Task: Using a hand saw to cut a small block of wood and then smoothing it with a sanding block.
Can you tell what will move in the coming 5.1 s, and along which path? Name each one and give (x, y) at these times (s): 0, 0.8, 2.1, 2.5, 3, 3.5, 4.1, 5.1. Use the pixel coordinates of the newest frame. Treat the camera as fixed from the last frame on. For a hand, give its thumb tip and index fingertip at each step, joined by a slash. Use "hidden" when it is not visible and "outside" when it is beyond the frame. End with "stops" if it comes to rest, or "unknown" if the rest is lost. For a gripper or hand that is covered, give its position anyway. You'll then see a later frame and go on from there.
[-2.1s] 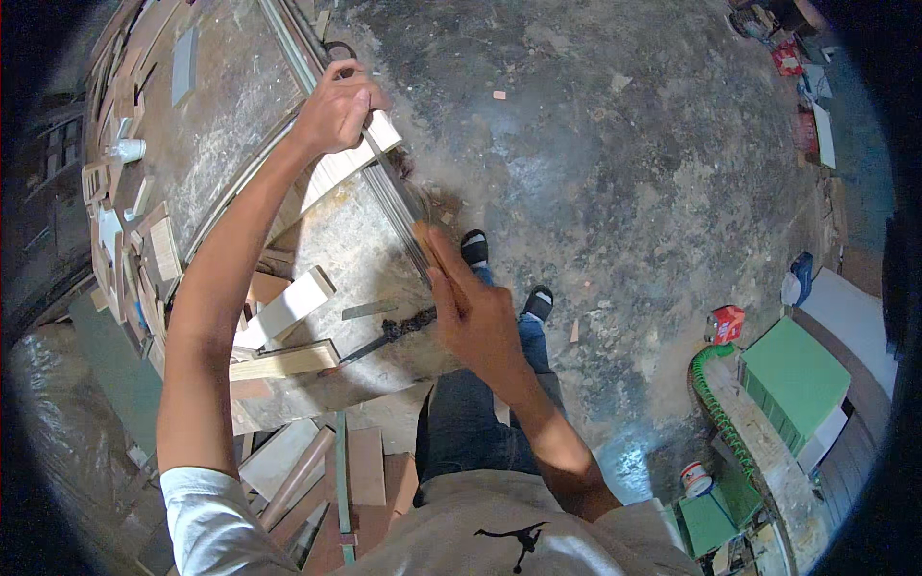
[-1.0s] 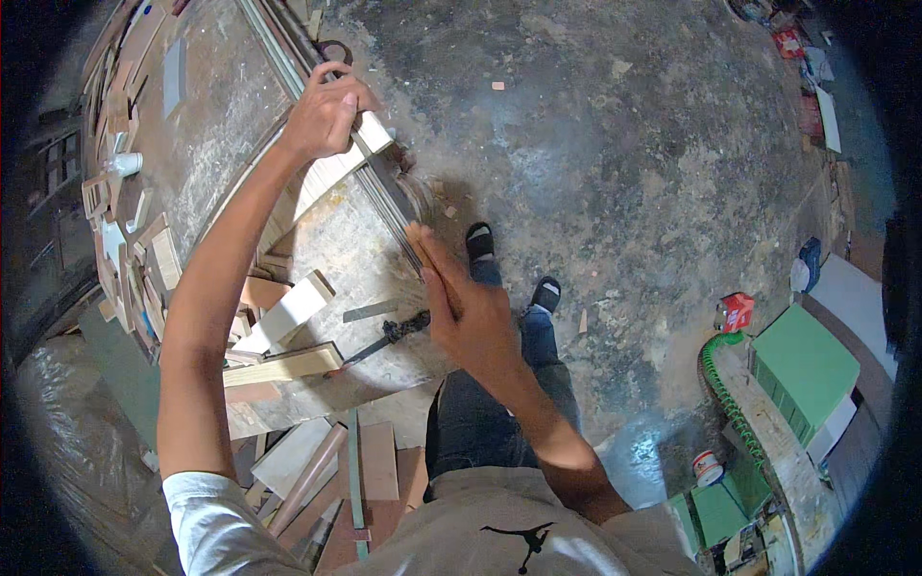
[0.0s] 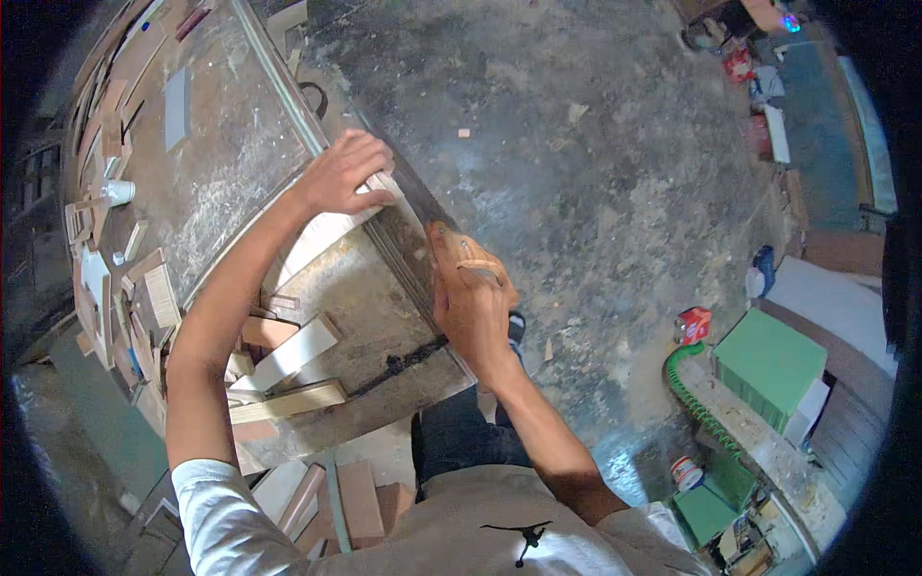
hand saw with wooden handle: (428, 216) (529, 181) (163, 223) (171, 200) stops
small pale wood block: (386, 184) (398, 183) (156, 247) (227, 162) (161, 68) (134, 84) (105, 185) (108, 131)
reddish sanding block: (192, 22) (192, 22) (192, 22) (192, 22) (187, 36) (93, 94) (92, 131) (63, 149)
left hand: (393, 194)/(385, 172) (416, 167)/(405, 164) (161, 271)/(149, 222) (211, 205)/(219, 180) (149, 105)/(156, 97) (120, 117)/(123, 134) (116, 180)/(118, 198) (115, 146)/(113, 167)
right hand: (447, 280)/(442, 231) (568, 236)/(563, 207) (262, 221)/(245, 228) (225, 62)/(209, 64) (198, 46)/(176, 47) (112, 101)/(88, 120) (114, 141)/(88, 169) (86, 154)/(62, 176)

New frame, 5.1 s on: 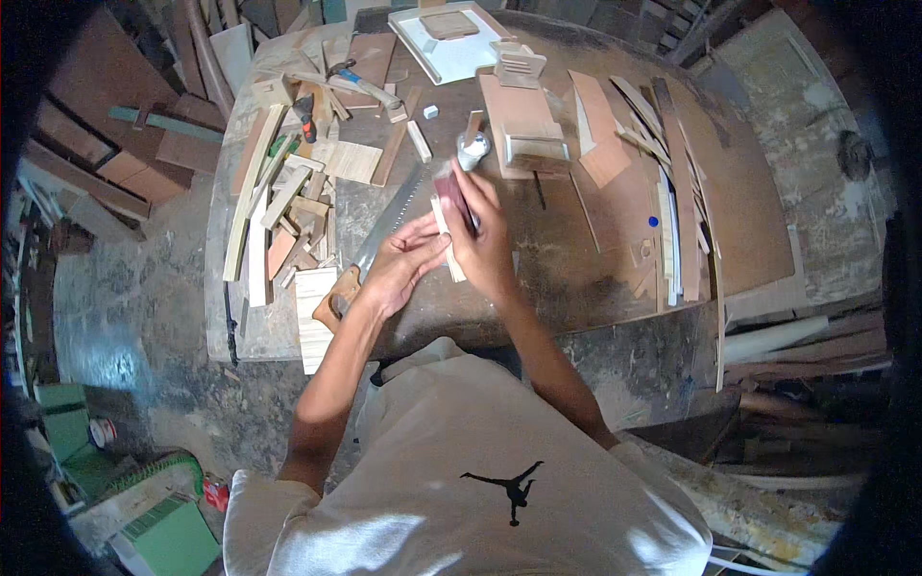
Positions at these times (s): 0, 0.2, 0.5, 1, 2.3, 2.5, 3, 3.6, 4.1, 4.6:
small pale wood block: (448, 240) (416, 209) (425, 233) (428, 246) (448, 258) (455, 260) (477, 280) (473, 273) (470, 267) (437, 189)
reddish sanding block: (455, 199) (443, 238) (444, 228) (449, 275) (468, 258) (478, 249) (500, 253) (495, 268) (494, 265) (489, 279)
left hand: (437, 236)/(439, 209) (419, 232)/(421, 207) (427, 247)/(431, 220) (428, 232)/(418, 209) (449, 244)/(441, 222) (461, 246)/(452, 224) (475, 271)/(465, 246) (474, 261)/(465, 230) (471, 252)/(464, 221) (432, 166)/(435, 165)
right hand: (443, 211)/(453, 167) (430, 240)/(437, 197) (438, 235)/(447, 192) (447, 268)/(460, 232) (465, 248)/(479, 214) (475, 245)/(492, 207) (487, 252)/(503, 216) (494, 251)/(509, 214) (490, 259)/(507, 220) (485, 261)/(496, 237)

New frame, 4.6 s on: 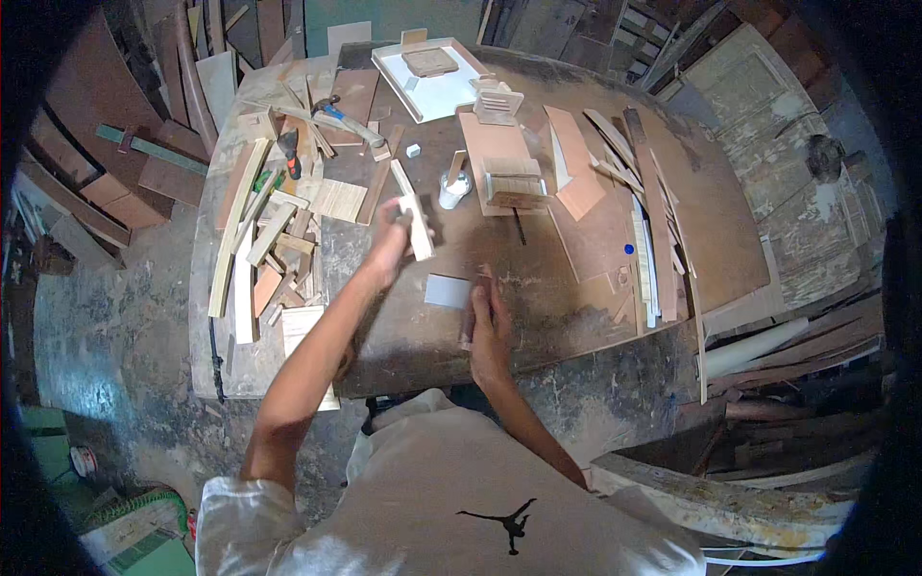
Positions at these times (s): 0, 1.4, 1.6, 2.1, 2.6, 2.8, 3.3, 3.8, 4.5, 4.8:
small pale wood block: (416, 228) (398, 293) (403, 296) (427, 301) (420, 296) (425, 292) (450, 290) (421, 270) (429, 279) (435, 284)
small pale wood block: (402, 177) (430, 248) (446, 265) (442, 298) (436, 294) (439, 292) (465, 289) (453, 283) (438, 275) (444, 280)
reddish sanding block: (473, 314) hidden hidden (493, 295) stops
left hand: (412, 205)/(414, 203) (412, 268)/(419, 255) (407, 274)/(415, 257) (439, 289)/(429, 268) (436, 280)/(420, 263) (445, 278)/(425, 260) (452, 285)/(445, 254) (423, 266)/(414, 246) (437, 271)/(423, 256) (447, 281)/(431, 263)
right hand: (468, 297)/(476, 273) (429, 288)/(440, 241) (444, 301)/(451, 261) (443, 332)/(448, 292) (437, 331)/(441, 290) (440, 330)/(445, 289) (470, 325)/(451, 289) (459, 315)/(446, 291) (453, 313)/(437, 299) (454, 317)/(443, 300)

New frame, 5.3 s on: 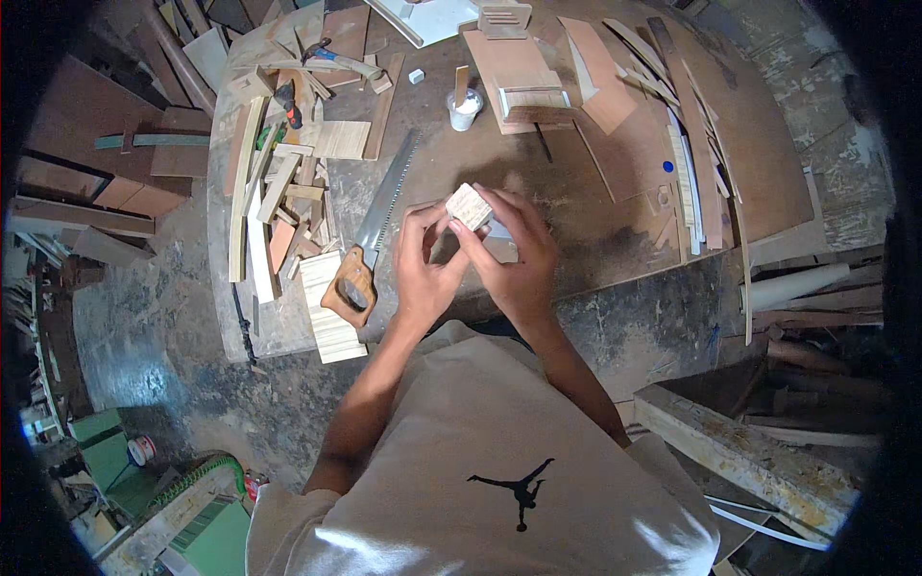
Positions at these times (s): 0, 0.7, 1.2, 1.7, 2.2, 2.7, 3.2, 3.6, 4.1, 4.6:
small pale wood block: (462, 212) (447, 240) (432, 239) (436, 253) (419, 225) (441, 230) (469, 238) (470, 250) (458, 256) (451, 290)
small pale wood block: (474, 202) (458, 231) (445, 246) (452, 263) hidden hidden hidden (483, 248) (471, 253) hidden
reddish sanding block: (522, 221) (522, 221) (522, 221) (520, 219) (517, 218) (497, 233) (494, 238) (499, 259) (488, 272) (473, 298)
left hand: (478, 241)/(449, 208) (464, 253)/(429, 224) (464, 257)/(414, 228) (455, 259)/(417, 235) (409, 218)/(401, 197) (437, 219)/(429, 198) (470, 229)/(441, 187) (472, 237)/(445, 190) (453, 243)/(445, 215) (452, 298)/(446, 271)
right hand: (463, 231)/(479, 190) (452, 255)/(462, 210) (506, 263)/(548, 176) (494, 241)/(475, 196) (516, 232)/(529, 194) (494, 229)/(500, 192) (493, 231)/(489, 194) (498, 243)/(494, 208) (472, 267)/(488, 226) (468, 311)/(466, 273)

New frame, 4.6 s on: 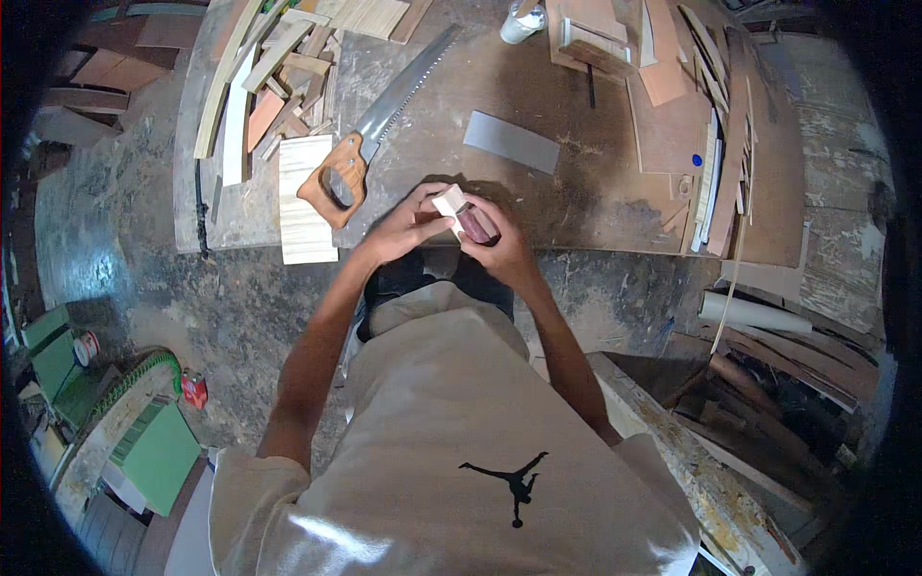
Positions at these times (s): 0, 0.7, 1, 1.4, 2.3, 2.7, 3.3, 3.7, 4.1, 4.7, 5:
reddish sanding block: (475, 223) (493, 205) (491, 204) (493, 206) (477, 205) (476, 206) (489, 210) (493, 208) (492, 211) (485, 211) (493, 211)
right hand: (465, 235)/(473, 193) (485, 227)/(492, 179) (479, 229)/(484, 183) (482, 230)/(487, 186) (471, 225)/(473, 177) (470, 223)/(469, 177) (485, 224)/(481, 173) (493, 227)/(495, 164) (489, 232)/(492, 170) (485, 224)/(475, 181) (493, 225)/(479, 185)

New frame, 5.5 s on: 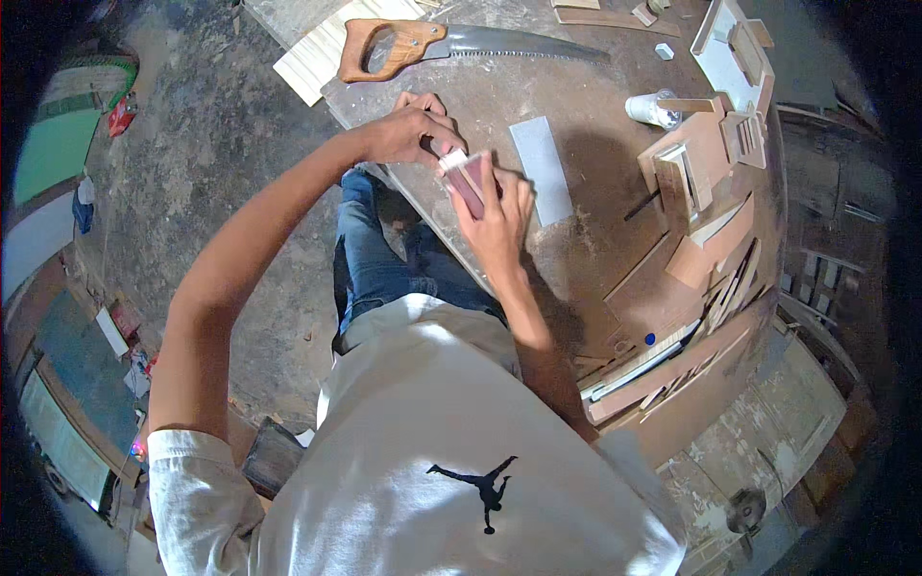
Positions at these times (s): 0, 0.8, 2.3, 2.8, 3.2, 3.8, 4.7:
small pale wood block: (451, 160) (437, 145) (454, 169) (443, 146) (444, 157) stops
reddish sanding block: (470, 184) (451, 170) (479, 212) (459, 164) (459, 181) (459, 176) (465, 191)
right hand: (453, 195)/(485, 152) (436, 181)/(464, 137) (461, 213)/(490, 174) (446, 182)/(478, 140) (450, 192)/(478, 150) (445, 188)/(477, 146) (449, 194)/(479, 154)

